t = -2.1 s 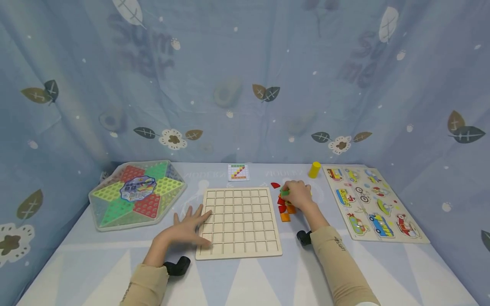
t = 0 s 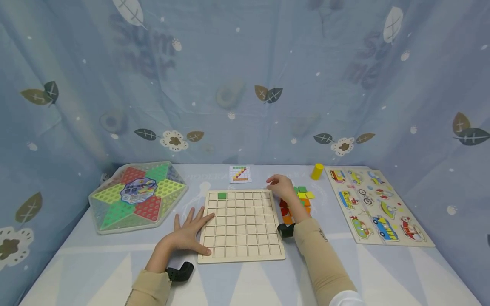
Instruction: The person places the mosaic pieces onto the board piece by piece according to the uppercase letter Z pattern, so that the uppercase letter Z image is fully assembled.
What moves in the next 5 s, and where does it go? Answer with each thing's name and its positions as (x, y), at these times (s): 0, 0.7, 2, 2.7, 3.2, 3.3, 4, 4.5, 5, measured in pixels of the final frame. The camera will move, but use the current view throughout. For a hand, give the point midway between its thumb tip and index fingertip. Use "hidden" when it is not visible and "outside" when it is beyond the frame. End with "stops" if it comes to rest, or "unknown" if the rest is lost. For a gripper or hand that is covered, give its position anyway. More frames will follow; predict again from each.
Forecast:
green square tile: (286, 190) (285, 188) (230, 195) stops
green square tile: (294, 189) (294, 189) (294, 189) (294, 188) (293, 187) (293, 186) (273, 186) (243, 193) (239, 196)
right hand: (265, 185) (282, 187) (228, 194) (266, 184) (289, 187) (290, 186) (272, 183) (241, 190) (238, 194)

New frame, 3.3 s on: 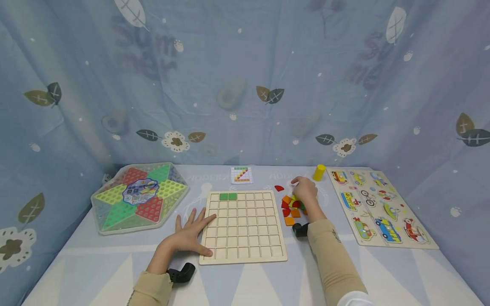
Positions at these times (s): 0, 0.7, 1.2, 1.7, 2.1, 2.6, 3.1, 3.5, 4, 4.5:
green square tile: (295, 187) (274, 187) (244, 194) (241, 197) stops
green square tile: (304, 190) (304, 190) (304, 190) (304, 190) (304, 190) (302, 189) (300, 188) (295, 186) (270, 187) (252, 194)
right hand: (292, 187) (273, 184) (243, 191) (239, 195) (244, 191) (282, 185) (297, 189) (292, 186) (269, 186) (250, 190)

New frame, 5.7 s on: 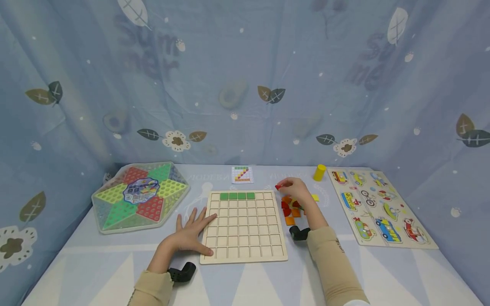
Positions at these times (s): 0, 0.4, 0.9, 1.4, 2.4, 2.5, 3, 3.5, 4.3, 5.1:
green square tile: (303, 205) (303, 205) (303, 202) (284, 191) (258, 196) stops
red quarter-circle tile: (278, 187) (278, 187) (278, 187) (278, 187) (278, 187) (278, 187) (278, 187) (278, 188) (266, 193) (259, 202)
right hand: (277, 188) (295, 197) (299, 202) (282, 190) (256, 193) (256, 193) (274, 185) (277, 188) (263, 191) (257, 201)

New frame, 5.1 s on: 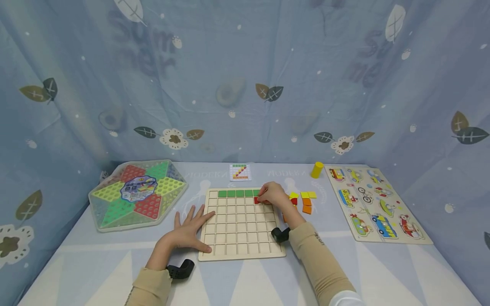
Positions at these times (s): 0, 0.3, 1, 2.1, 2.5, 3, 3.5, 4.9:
yellow square tile: (294, 196) (294, 196) (293, 195) (266, 193) (250, 198) stops
red quarter-circle tile: (294, 201) (294, 201) (294, 201) (294, 201) (294, 201) (294, 201) hidden (283, 197)
right hand: (255, 199) (261, 192) (291, 194) (264, 189) (248, 196) (247, 198) (263, 191) (280, 193)

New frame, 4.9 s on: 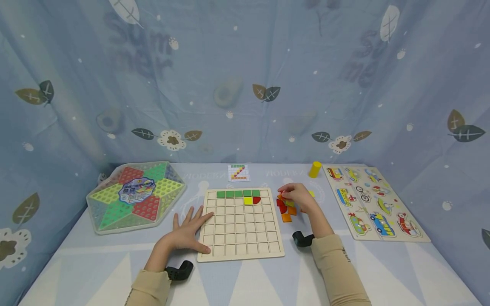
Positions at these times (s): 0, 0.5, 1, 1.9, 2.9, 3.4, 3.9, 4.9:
red quarter-circle tile: (282, 197) (255, 204) (248, 208) stops
yellow square tile: hidden (290, 202) (290, 202) (290, 202) (268, 190) (239, 205) stops
right hand: (278, 193) (252, 202) (247, 206) (276, 196) (265, 192) (238, 204) (235, 208) (256, 200)

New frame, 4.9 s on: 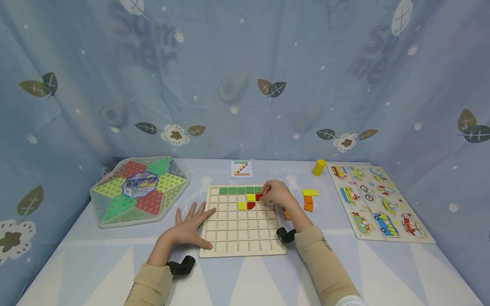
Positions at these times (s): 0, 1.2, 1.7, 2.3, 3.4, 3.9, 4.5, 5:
red quarter-circle tile: hidden (267, 197) (242, 212) stops
yellow square tile: (307, 192) (307, 192) (307, 192) (307, 192) hidden (302, 188) (245, 202) (232, 215)
right hand: (259, 197) (264, 196) (241, 210) (240, 213) (298, 191) (298, 186) (245, 200) (230, 213)

